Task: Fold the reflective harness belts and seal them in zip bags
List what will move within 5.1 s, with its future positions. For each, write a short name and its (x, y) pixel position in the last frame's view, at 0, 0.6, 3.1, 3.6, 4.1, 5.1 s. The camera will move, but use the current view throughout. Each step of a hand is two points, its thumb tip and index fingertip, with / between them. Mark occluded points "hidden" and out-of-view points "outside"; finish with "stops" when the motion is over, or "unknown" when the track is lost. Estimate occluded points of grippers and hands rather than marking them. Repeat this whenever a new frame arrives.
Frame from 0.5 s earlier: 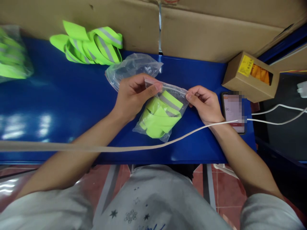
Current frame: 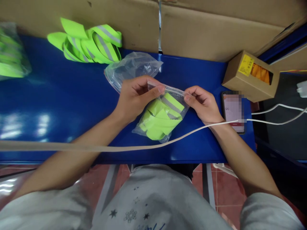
clear zip bag: (162, 112) (163, 115) hidden (38, 52) stops
neon reflective harness belt: (161, 116) (163, 119) hidden (37, 53) stops
neon reflective belt with black buckle: (89, 43) (89, 43) (89, 43) (89, 43) (89, 43) outside
right hand: (183, 97)/(184, 99) (182, 98)/(184, 101) (186, 92)/(183, 94) (184, 94)/(182, 96) (183, 95)/(181, 96) (189, 95)/(180, 86)

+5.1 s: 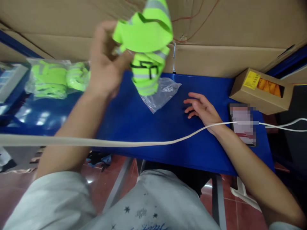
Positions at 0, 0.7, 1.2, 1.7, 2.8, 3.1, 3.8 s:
neon reflective belt with black buckle: (145, 48) (199, 102) (202, 102) (199, 97) stops
clear zip bag: (162, 95) (127, 88) (122, 85) stops
clear zip bag: (49, 75) (49, 75) (49, 75) (33, 88) (170, 100) (169, 97) (167, 99)
neon reflective harness belt: (50, 76) (50, 76) (50, 76) (34, 91) (168, 99) stops
left hand: (139, 54)/(132, 36) (154, 97)/(153, 88) unknown
right hand: (193, 103)/(188, 97) (196, 98)/(202, 89) (206, 100)/(215, 82) (189, 108)/(187, 94) (179, 110)/(184, 116) (179, 109)/(181, 112) (178, 115)/(185, 121)

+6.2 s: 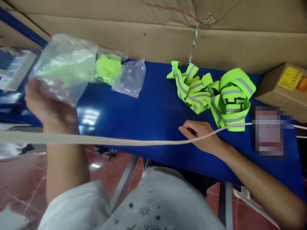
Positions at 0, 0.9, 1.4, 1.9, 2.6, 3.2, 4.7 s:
clear zip bag: (109, 67) (109, 67) (103, 68) (129, 77) (192, 98) (185, 105) (174, 111)
neon reflective harness belt: (109, 68) (109, 68) (103, 69) (126, 76) (192, 97) (184, 100) (173, 108)
clear zip bag: (65, 67) (135, 67) stops
left hand: (39, 74)/(50, 80) (129, 75)/(125, 64) (105, 72)/(90, 72) unknown
right hand: (180, 129)/(187, 135) (179, 130)/(186, 135) (179, 130)/(185, 134) (188, 120)/(186, 106) (195, 113)/(195, 116) (185, 125)/(186, 128) (186, 114)/(192, 119)

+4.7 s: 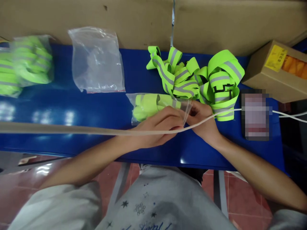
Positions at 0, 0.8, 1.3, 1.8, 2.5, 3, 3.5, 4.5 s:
clear zip bag: (160, 107) (146, 98) (7, 18) (93, 61) (85, 52) (68, 59) stops
neon reflective harness belt: (155, 106) (155, 103) (221, 58) (203, 51) stops
clear zip bag: (32, 60) (32, 60) (32, 60) (32, 60) (32, 60) outside (170, 86) (152, 106)
neon reflective harness belt: (32, 61) (32, 61) (32, 61) (32, 61) (32, 61) outside (166, 84) (147, 101)
left hand: (180, 128)/(183, 126) (126, 97)/(124, 84) outside (69, 51)/(15, 19) (79, 50)/(59, 47) (2, 33)/(30, 63) (149, 100)/(154, 71) (175, 123)/(166, 123)
right hand: (172, 110)/(181, 114) (172, 118)/(179, 111) (210, 89)/(216, 90) (191, 104)/(195, 103) (176, 120)/(175, 120) (176, 118)/(174, 118) (198, 101)/(184, 111) (166, 130)/(171, 131)

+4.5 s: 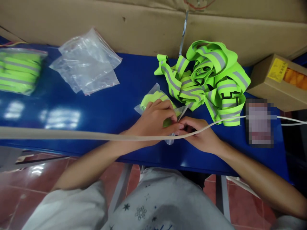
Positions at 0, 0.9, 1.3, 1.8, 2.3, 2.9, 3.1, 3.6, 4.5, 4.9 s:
clear zip bag: (161, 109) (163, 111) (163, 112) (162, 110) (164, 111) (176, 105) (183, 99) (165, 106) (183, 110) (184, 102)
neon reflective harness belt: (156, 103) (157, 104) (157, 104) (156, 104) (159, 105) (168, 102) (175, 96) (160, 102) (176, 108) (186, 100)
left hand: (183, 126)/(173, 126) (181, 122)/(176, 125) (179, 120)/(176, 123) (179, 121)/(177, 122) (180, 117)/(178, 120) (168, 87)/(167, 90) (172, 82)/(170, 87) (188, 110)/(187, 110) (169, 91)/(165, 77) (175, 112)/(174, 102)
right hand: (174, 132)/(179, 134) (180, 121)/(184, 126) (181, 122)/(183, 125) (182, 120)/(184, 124) (187, 117)/(193, 123) (189, 112)/(195, 117) (197, 107)/(200, 114) (181, 112)/(185, 116) (192, 113)/(195, 108) (219, 99)/(208, 101)

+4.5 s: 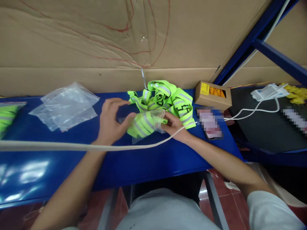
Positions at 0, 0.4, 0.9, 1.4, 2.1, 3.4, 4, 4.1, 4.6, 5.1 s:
clear zip bag: (146, 125) (147, 119) (125, 106) (61, 80) (161, 106) (69, 108) (65, 110) stops
neon reflective harness belt: (145, 125) (150, 117) (149, 107) (166, 99) (145, 102) stops
zip bag with folded reflective belt: (8, 119) (8, 119) (8, 119) (8, 119) (8, 119) (8, 119) outside (74, 68) (152, 122) (154, 133)
left hand: (136, 114)/(132, 105) (141, 127)/(144, 121) (114, 103)/(121, 108) (61, 83)/(74, 98) (150, 125)/(158, 118) (74, 92)/(75, 89) outside (58, 97)/(11, 70) (139, 135)/(141, 112) (162, 130)/(150, 139)
right hand: (156, 125)/(159, 121) (165, 112)/(166, 115) (165, 111)/(171, 113) (179, 99)/(181, 100) (165, 118)/(164, 108) (153, 142)/(148, 140) (152, 140)/(147, 135) (154, 133)/(150, 127) (160, 118)/(162, 122) (152, 141)/(163, 140)

